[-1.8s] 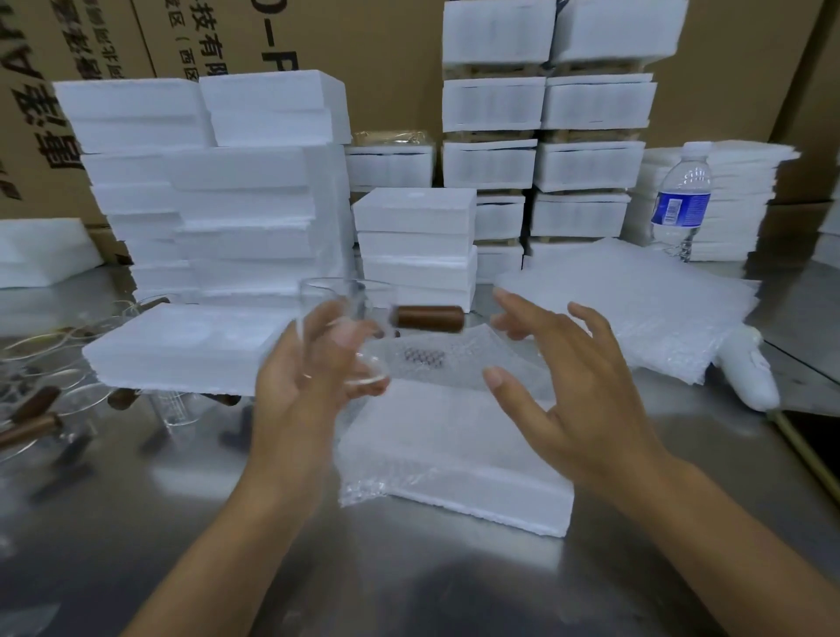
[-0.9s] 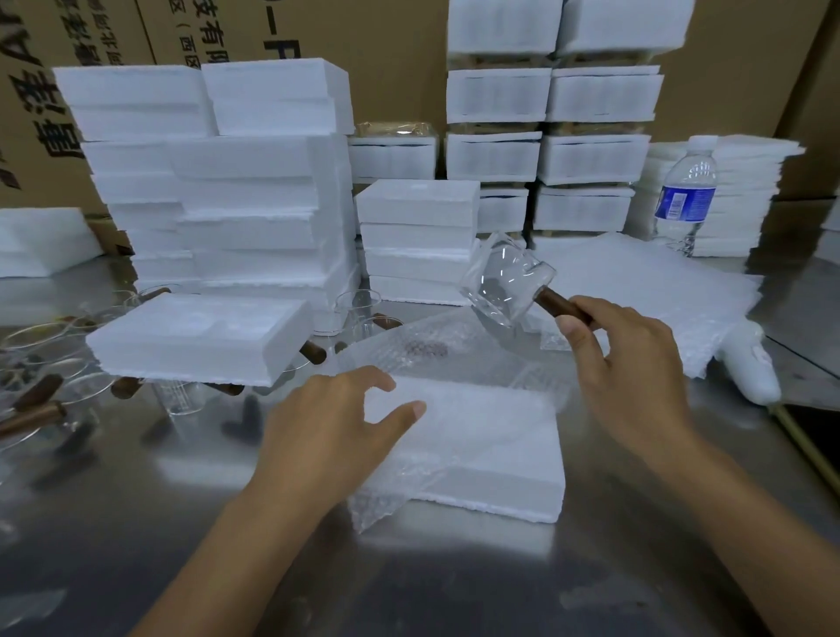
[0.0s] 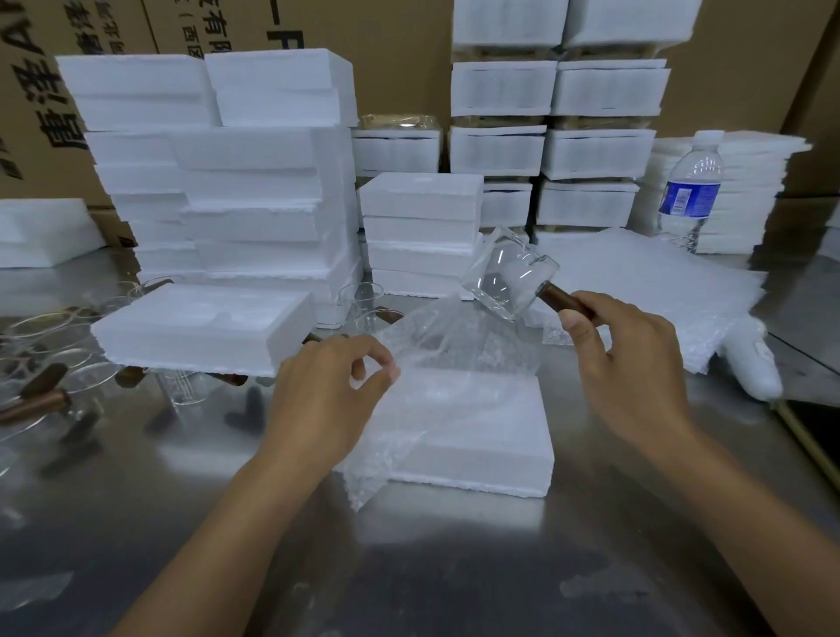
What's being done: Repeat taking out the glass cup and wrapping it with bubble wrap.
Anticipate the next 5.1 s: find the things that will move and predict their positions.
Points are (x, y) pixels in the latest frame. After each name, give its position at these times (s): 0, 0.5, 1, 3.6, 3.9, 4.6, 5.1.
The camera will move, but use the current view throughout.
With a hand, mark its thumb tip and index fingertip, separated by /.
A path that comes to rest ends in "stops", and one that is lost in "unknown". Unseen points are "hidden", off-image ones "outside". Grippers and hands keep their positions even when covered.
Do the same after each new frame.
glass cup with wooden handle: (509, 274) (546, 247) (473, 302) (394, 349) (349, 324) (358, 344) (373, 338)
bubble wrap bag: (436, 384) (418, 334) (414, 337) (453, 367) (410, 316) (397, 233) (404, 230)
left hand: (400, 362)/(397, 371) (364, 312)/(361, 316) (352, 301)/(357, 298) (387, 321)/(416, 325) (340, 285)/(392, 288) (321, 286)/(367, 271) (330, 282)/(371, 272)
right hand: (568, 305)/(562, 306) (594, 293)/(581, 288) (532, 328)/(521, 317) (479, 384)/(463, 363) (527, 309)/(475, 327) (471, 122)/(460, 130) (425, 315)/(420, 323)

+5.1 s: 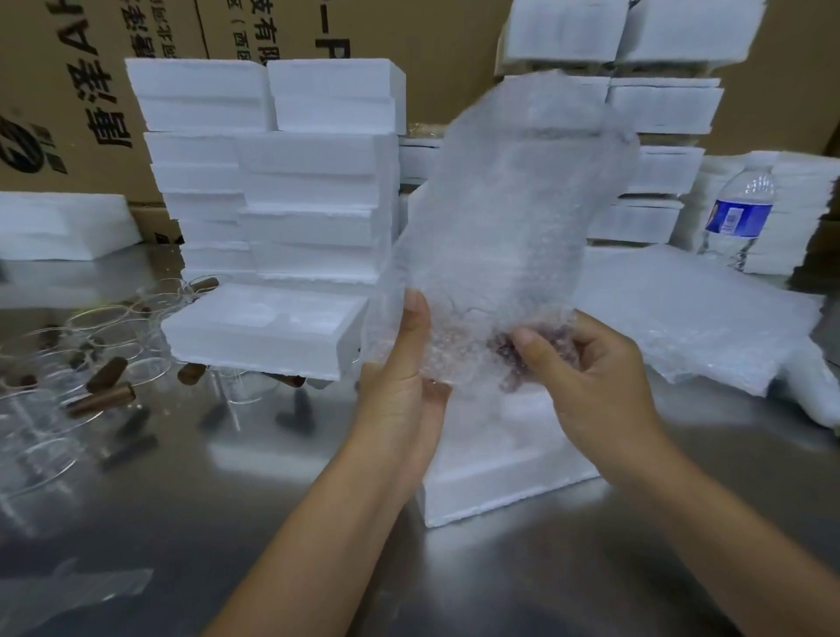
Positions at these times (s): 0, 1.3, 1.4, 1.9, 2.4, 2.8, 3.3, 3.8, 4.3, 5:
glass cup with wooden handle: (457, 348) (489, 361) (502, 379) (502, 377) (511, 377) (521, 388) (504, 371) (513, 386) (509, 389) (505, 364)
bubble wrap bag: (496, 243) (546, 296) (557, 317) (526, 342) (524, 342) (546, 356) (507, 367) (518, 376) (514, 381) (515, 361)
left hand: (427, 292)/(443, 281) (536, 373)/(518, 331) (561, 403)/(528, 353) (546, 390)/(531, 328) (576, 407)/(518, 326) (561, 431)/(557, 363) (561, 407)/(504, 306) (563, 407)/(520, 351) (559, 414)/(518, 369) (492, 315)/(463, 298)
right hand: (513, 328)/(508, 335) (599, 308)/(605, 304) (588, 313)/(605, 302) (544, 355)/(512, 379) (555, 343)/(534, 319) (521, 387)/(551, 320) (558, 347)/(507, 355) (545, 349)/(520, 367) (556, 345)/(503, 372) (574, 328)/(574, 343)

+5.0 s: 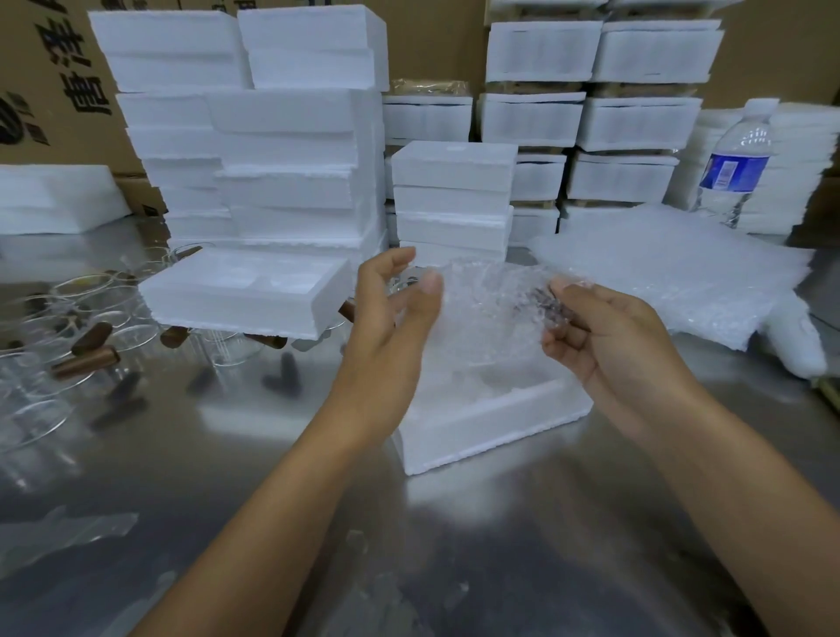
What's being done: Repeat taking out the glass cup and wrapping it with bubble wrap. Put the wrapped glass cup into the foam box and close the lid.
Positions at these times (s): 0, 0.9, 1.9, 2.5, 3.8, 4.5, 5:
glass cup with wooden handle: (472, 315) (451, 348) (448, 360) (448, 360) hidden hidden hidden
bubble wrap bag: (483, 313) (464, 344) (457, 360) (457, 360) hidden hidden hidden
white foam box lid: (245, 290) (245, 290) (245, 290) (362, 196) (499, 331) (503, 340) (501, 345)
left hand: (453, 262)/(430, 250) (381, 341)/(395, 344) (331, 319)/(303, 283) (308, 230)/(308, 227) (382, 295)/(382, 279) (393, 297)/(394, 280) (401, 311)/(391, 287)
right hand: (547, 281)/(544, 295) (514, 304)/(498, 317) (518, 319)/(510, 309) (538, 294)/(532, 298) (574, 286)/(552, 310) (563, 296)/(547, 314) (580, 275)/(542, 298)

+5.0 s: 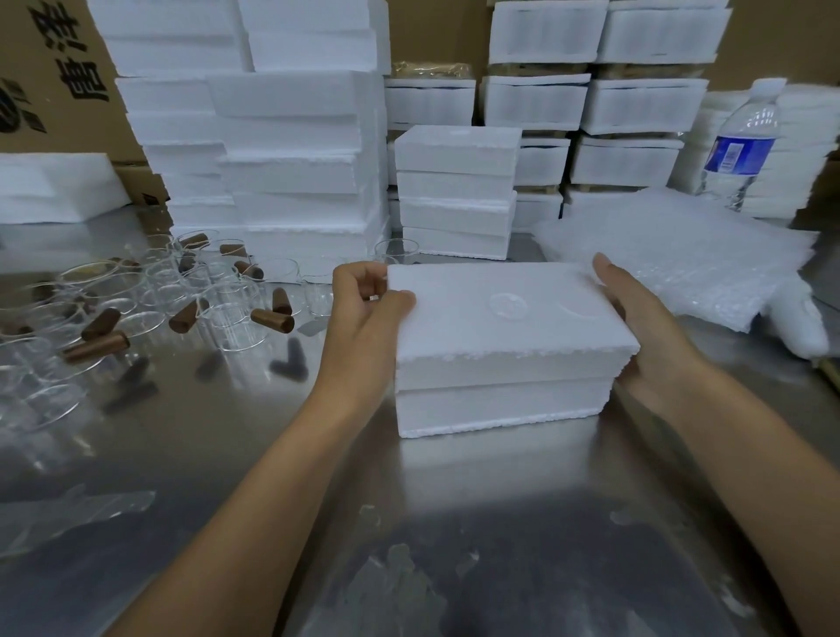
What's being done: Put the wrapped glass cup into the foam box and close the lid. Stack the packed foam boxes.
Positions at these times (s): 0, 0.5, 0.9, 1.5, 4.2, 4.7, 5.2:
white foam box base: (504, 403) (504, 403) (500, 404) (500, 404) hidden (465, 112) (465, 112)
white foam box lid: (509, 324) (503, 322) (504, 329) (502, 332) hidden (468, 75) (468, 75)
left hand: (410, 293)/(399, 270) (397, 287)/(392, 280) (407, 296)/(402, 289) (406, 303)/(410, 310) unknown
right hand: (586, 257)/(548, 281) (569, 282)/(550, 299) (567, 292)/(543, 291) (564, 293)/(551, 295) unknown

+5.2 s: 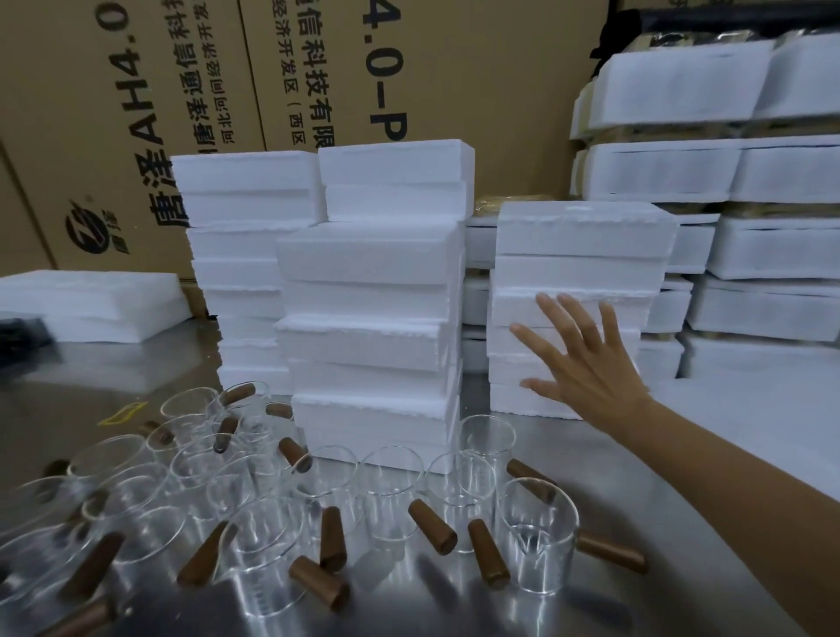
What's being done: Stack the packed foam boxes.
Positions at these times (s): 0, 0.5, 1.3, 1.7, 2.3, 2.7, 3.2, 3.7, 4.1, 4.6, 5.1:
white foam box base: (369, 302) (369, 302) hidden hidden hidden hidden (637, 431) outside outside outside outside
white foam box lid: (369, 252) (369, 252) hidden hidden hidden hidden (660, 307) (831, 614) outside outside outside

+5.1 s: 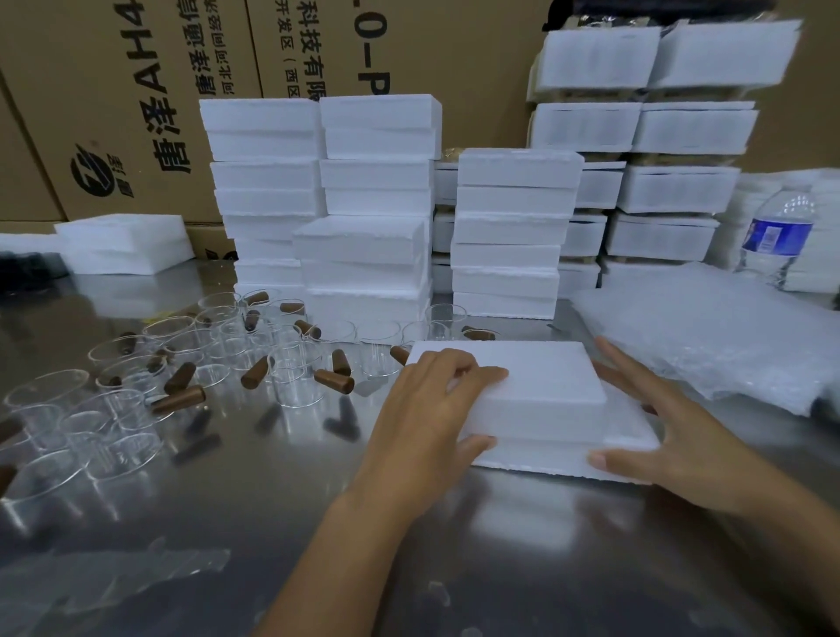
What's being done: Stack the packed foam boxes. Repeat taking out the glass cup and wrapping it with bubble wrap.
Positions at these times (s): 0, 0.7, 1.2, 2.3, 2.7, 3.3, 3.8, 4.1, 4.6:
white foam box base: (571, 449) (537, 446) stops
white foam box lid: (512, 385) (285, 333) (324, 345) (314, 344) stops
glass cup with wooden handle: (476, 360) (476, 360) (483, 353) (510, 370) (493, 362) (449, 361) (486, 370) (453, 350) (416, 336)
bubble wrap bag: hidden hidden hidden hidden hidden (720, 315) (718, 323) (717, 321) (541, 393)
left hand: (488, 440)/(495, 371) (306, 336)/(303, 347) (304, 340)/(318, 361) (567, 408)/(485, 312) (533, 382)/(491, 346) (482, 364)/(449, 357) (518, 362)/(491, 364) (473, 348)/(456, 336) (434, 320)/(432, 331)
right hand: (584, 465)/(593, 339) (584, 427)/(571, 352) (517, 359)/(523, 353) (578, 378)/(564, 386) (631, 333)/(621, 340) (715, 368)/(729, 346) (738, 349)/(739, 347) (706, 296)/(711, 299) (498, 438)/(513, 443)

